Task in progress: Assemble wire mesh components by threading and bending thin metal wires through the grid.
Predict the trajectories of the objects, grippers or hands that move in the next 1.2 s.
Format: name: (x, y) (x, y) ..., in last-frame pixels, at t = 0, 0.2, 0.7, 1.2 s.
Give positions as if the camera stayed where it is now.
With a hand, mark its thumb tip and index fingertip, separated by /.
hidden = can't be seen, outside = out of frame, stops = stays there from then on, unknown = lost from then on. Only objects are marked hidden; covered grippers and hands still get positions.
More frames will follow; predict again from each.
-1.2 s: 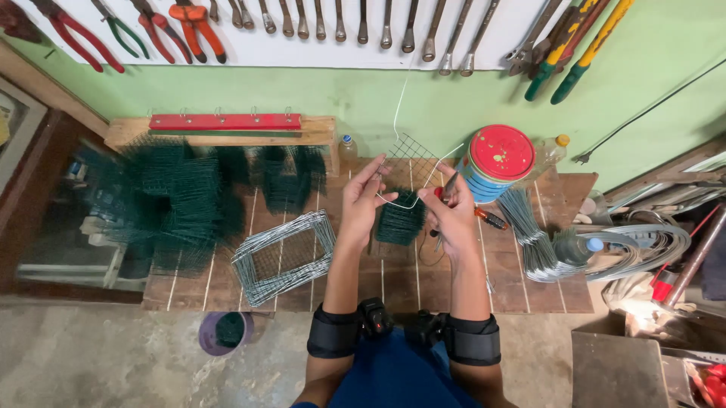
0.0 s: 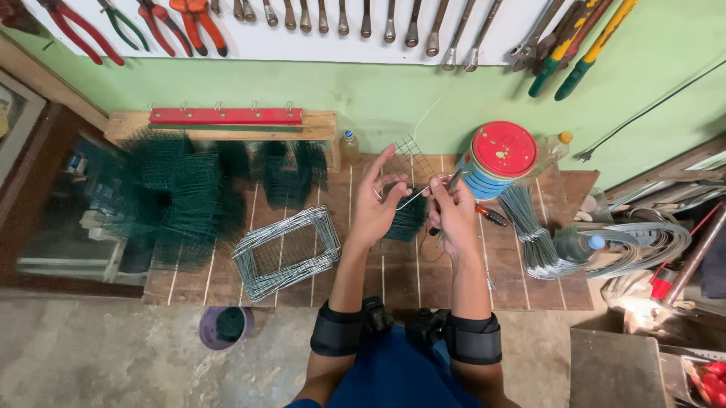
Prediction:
left hand: (404, 187)/(391, 147) (400, 188)/(390, 153) (404, 192)/(393, 151) (409, 194)/(401, 159)

